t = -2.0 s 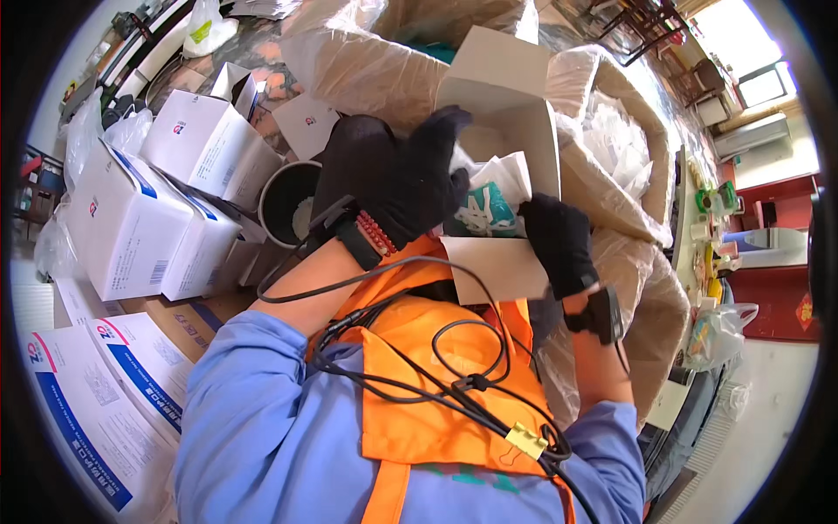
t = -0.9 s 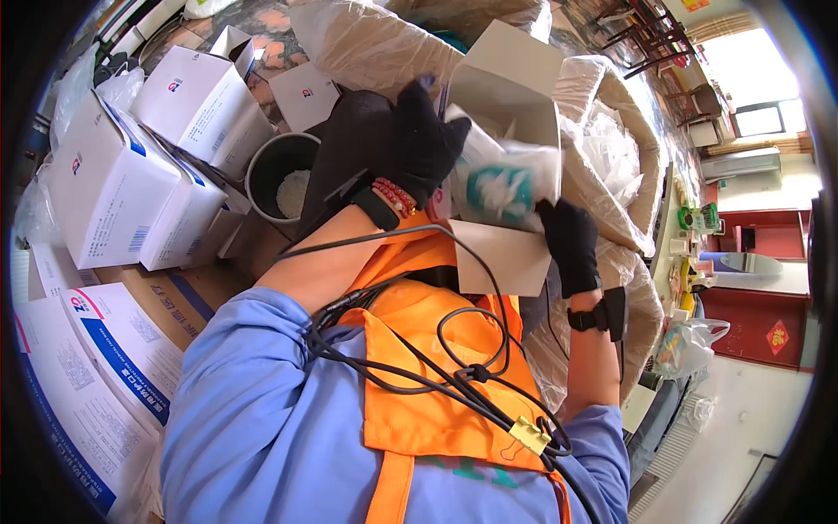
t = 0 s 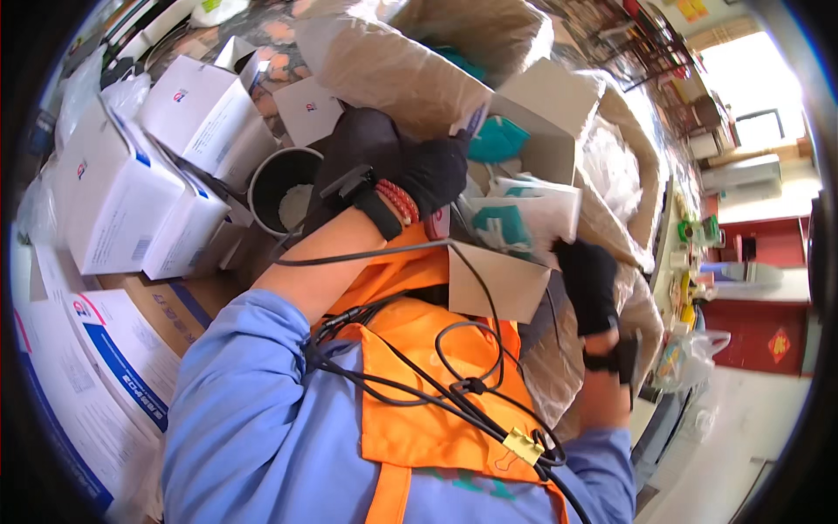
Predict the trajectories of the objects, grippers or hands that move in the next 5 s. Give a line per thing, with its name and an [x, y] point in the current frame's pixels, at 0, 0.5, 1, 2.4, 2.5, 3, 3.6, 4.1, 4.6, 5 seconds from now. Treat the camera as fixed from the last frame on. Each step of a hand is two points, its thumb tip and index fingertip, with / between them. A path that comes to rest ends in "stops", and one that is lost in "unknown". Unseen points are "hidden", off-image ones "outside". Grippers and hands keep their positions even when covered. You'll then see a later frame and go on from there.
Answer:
open white cardboard box: [516, 190] [513, 185] [510, 176] [502, 172] stops
bunch of clear plastic mask wrappers: [524, 217] [531, 217] [541, 210] [565, 213] [561, 214] [577, 221] [571, 230] [563, 232] [565, 237] [559, 245]
teal mask with white straps: hidden hidden [519, 214] [538, 217] [535, 219] [526, 188] hidden hidden hidden hidden
teal mask with white straps: hidden hidden hidden hidden hidden hidden [538, 221] [500, 166] [485, 136] hidden
teal mask with white straps: hidden hidden hidden hidden hidden hidden hidden [560, 238] [565, 243] [514, 176]
left hand: [454, 155]/[457, 136] [463, 157]/[475, 132] [477, 146]/[498, 128] [512, 190]/[514, 181] [516, 193]/[520, 184] [502, 169]/[502, 167] [525, 195]/[536, 183] [508, 146]/[510, 120] [515, 210]/[531, 199] [504, 160]/[502, 151]
right hand: [564, 239]/[566, 241] [567, 253]/[566, 256] [581, 251]/[579, 255] [591, 248]/[579, 257] [585, 247]/[574, 256] [581, 261]/[573, 272] [579, 265]/[571, 275] [576, 285]/[577, 282] [571, 289]/[575, 278] [571, 298]/[577, 291]

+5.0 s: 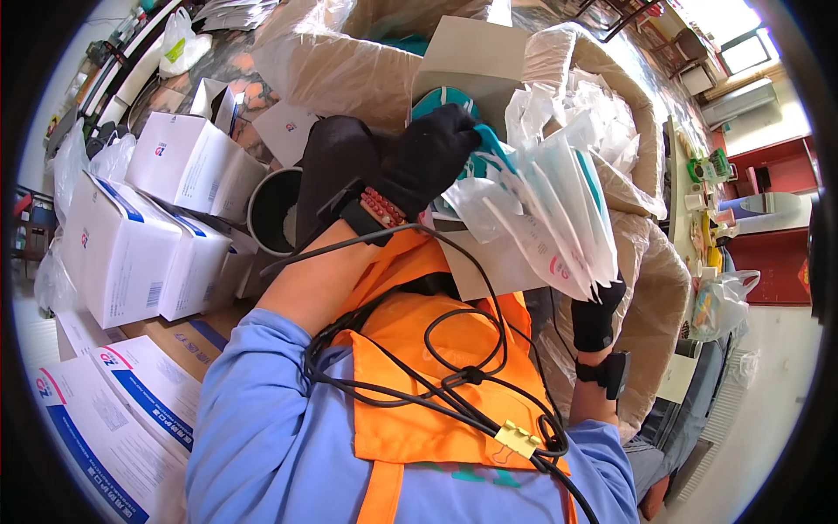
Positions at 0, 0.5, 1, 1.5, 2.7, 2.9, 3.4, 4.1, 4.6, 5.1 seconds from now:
bunch of clear plastic mask wrappers: [557, 212] [538, 229] [547, 242] [542, 227] [705, 200] [720, 215] [710, 173] [608, 123] stops
teal mask with white straps: [587, 181] [570, 212] [574, 209] [551, 207] [432, 57] [422, 55] [451, 108] stops
left hand: [475, 135]/[472, 127] [521, 147]/[531, 134] [507, 198]/[552, 174] [515, 186]/[538, 151] [421, 90]/[421, 86] [414, 82]/[415, 78] [445, 104]/[448, 89] [420, 206]/[439, 148] [463, 204]/[477, 171] [449, 198]/[477, 158]
right hand: [579, 266]/[584, 257] [576, 274]/[583, 266] [584, 270]/[586, 259] [575, 266]/[577, 255] [660, 249]/[664, 245] [670, 257]/[668, 254] [681, 222]/[673, 214] [581, 141]/[567, 135] [561, 169]/[547, 165] [542, 182]/[545, 169]

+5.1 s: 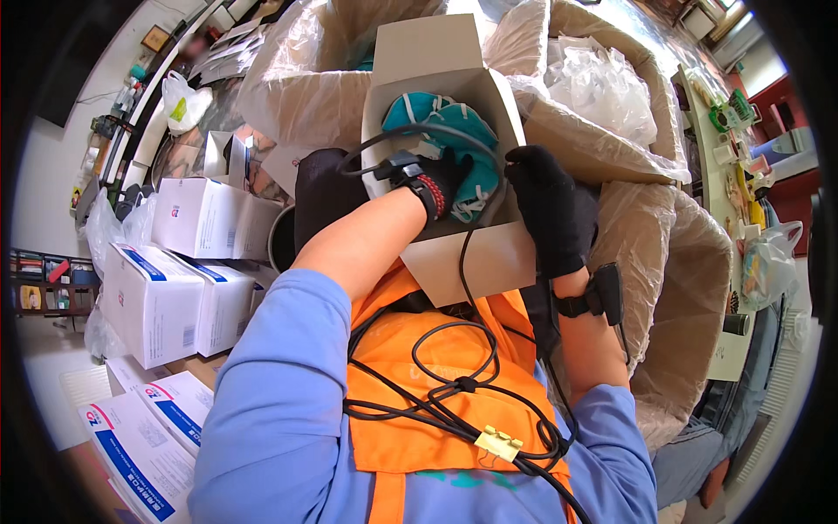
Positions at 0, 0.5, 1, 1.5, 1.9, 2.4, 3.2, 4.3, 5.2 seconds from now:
teal mask with white straps: hidden [458, 133] [451, 116] [476, 118] [433, 121] hidden hidden hidden hidden
single clear plastic wrapper: hidden [473, 164] [475, 176] [457, 195] [458, 181] [465, 132] [475, 130] [521, 143] [630, 133]
teal mask with white straps: hidden hidden [460, 200] [460, 196] [456, 198] [476, 135] [450, 155] [519, 150] [460, 115]
left hand: [449, 205]/[469, 158] [429, 161]/[446, 135] [452, 192]/[470, 152] [449, 151]/[452, 137] [424, 137]/[414, 112] [386, 156]/[396, 127] [448, 122]/[457, 107] [479, 169]/[475, 148] [435, 134]/[431, 127]
right hand: [518, 174]/[519, 158] [501, 196]/[520, 145] [497, 185]/[513, 155] [501, 190]/[516, 154] [497, 192]/[510, 167] [532, 153]/[531, 142] [475, 147]/[480, 130] [573, 148]/[571, 139] [637, 171]/[640, 155]

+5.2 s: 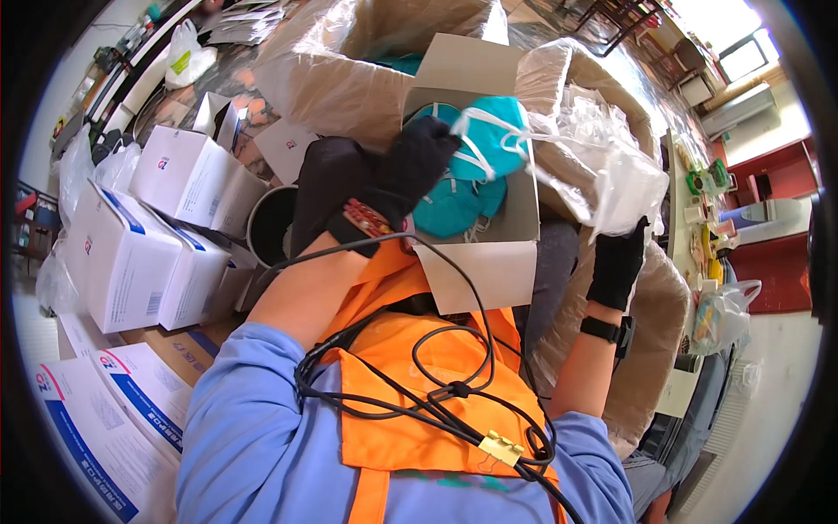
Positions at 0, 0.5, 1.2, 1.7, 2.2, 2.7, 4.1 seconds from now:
single clear plastic wrapper: [626, 186] [633, 148] hidden hidden hidden hidden hidden
teal mask with white straps: [490, 138] [461, 154] hidden hidden hidden hidden hidden
small stack of teal masks: hidden hidden [449, 214] [468, 199] [519, 140] [519, 136] [450, 274]
left hand: [464, 148]/[459, 141] [434, 142]/[427, 130] [440, 114]/[432, 105] [452, 142]/[446, 126] [466, 145]/[477, 132] [485, 168]/[489, 163] [339, 63]/[334, 78]
right hand: [626, 219]/[629, 206] [651, 170]/[636, 159] [478, 220]/[479, 203] [507, 211]/[516, 194] [558, 158]/[551, 145] [534, 167]/[530, 153] [453, 264]/[445, 253]

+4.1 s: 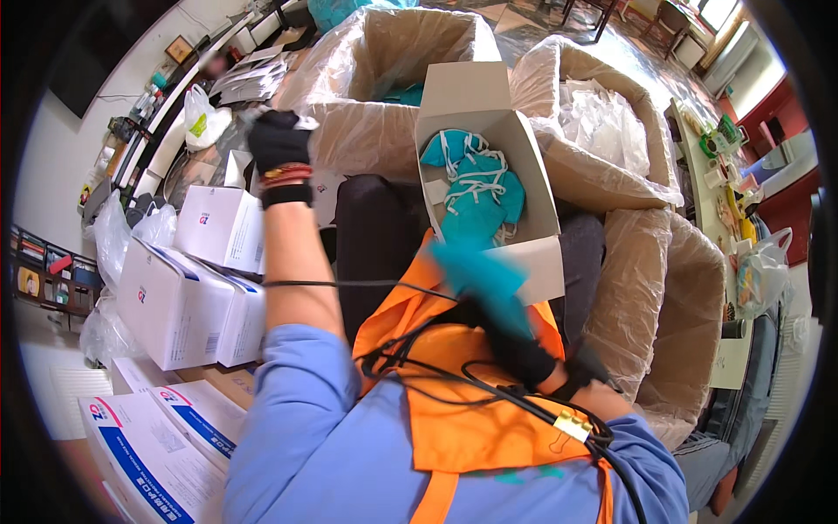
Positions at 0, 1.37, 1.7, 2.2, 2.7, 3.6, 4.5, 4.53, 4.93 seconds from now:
small stack of teal masks: [482, 282] [489, 190] [484, 204] [481, 201] [492, 207] [470, 201] [462, 196] [462, 195] [472, 194]
left hand: [349, 113]/[348, 127] [465, 209]/[471, 181] [487, 221]/[490, 198] [476, 215]/[476, 215] [497, 247]/[500, 213] [468, 193]/[480, 210] [495, 214]/[490, 215] [494, 206]/[491, 206] [480, 214]/[485, 199]
right hand: [483, 273]/[475, 264] [502, 234]/[496, 255] [530, 217]/[522, 244] [512, 253]/[504, 246] [550, 220]/[561, 186] [510, 229]/[517, 229] [551, 226]/[554, 212] [547, 228]/[547, 218] [502, 235]/[502, 222]

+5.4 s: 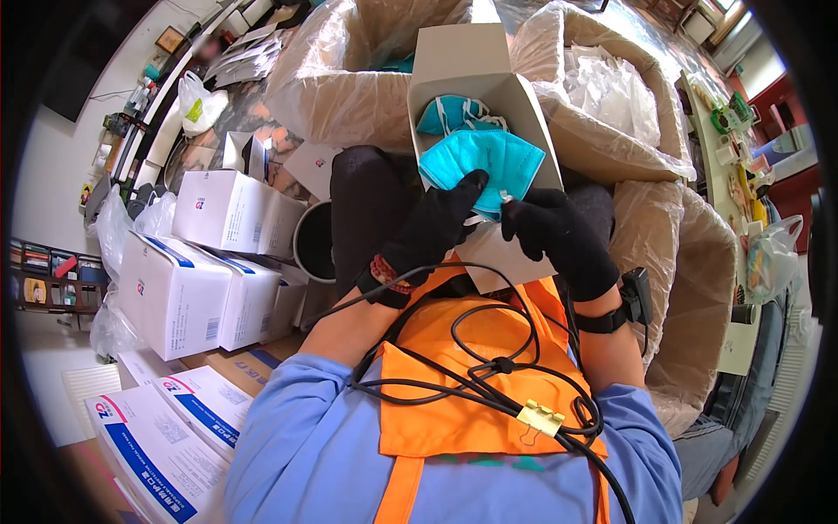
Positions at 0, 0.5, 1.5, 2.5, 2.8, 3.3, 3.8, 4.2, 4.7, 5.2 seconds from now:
bunch of white elastic straps: hidden hidden hidden [402, 45] [510, 89] [515, 117] [527, 174] [530, 175] [531, 173] [533, 165]
white elastic straps: hidden hidden hidden [568, 171] [501, 177] [519, 172] [574, 154] [570, 156] [569, 162] [548, 178]
left hand: [481, 197]/[483, 170] [493, 185]/[500, 178] [502, 194]/[503, 198] [408, 29]/[425, 28] [507, 96]/[522, 100] [507, 105]/[518, 100] [512, 163]/[517, 164] [518, 197]/[525, 181] [492, 183]/[493, 187] [506, 204]/[514, 188]
right hand: [516, 211]/[504, 215] [628, 158]/[620, 151] [536, 186]/[535, 182] [544, 183]/[547, 148] [507, 194]/[518, 137] [489, 182]/[483, 172] [547, 158]/[533, 156] [538, 168]/[523, 155] [543, 177]/[528, 165] [520, 172]/[507, 176]

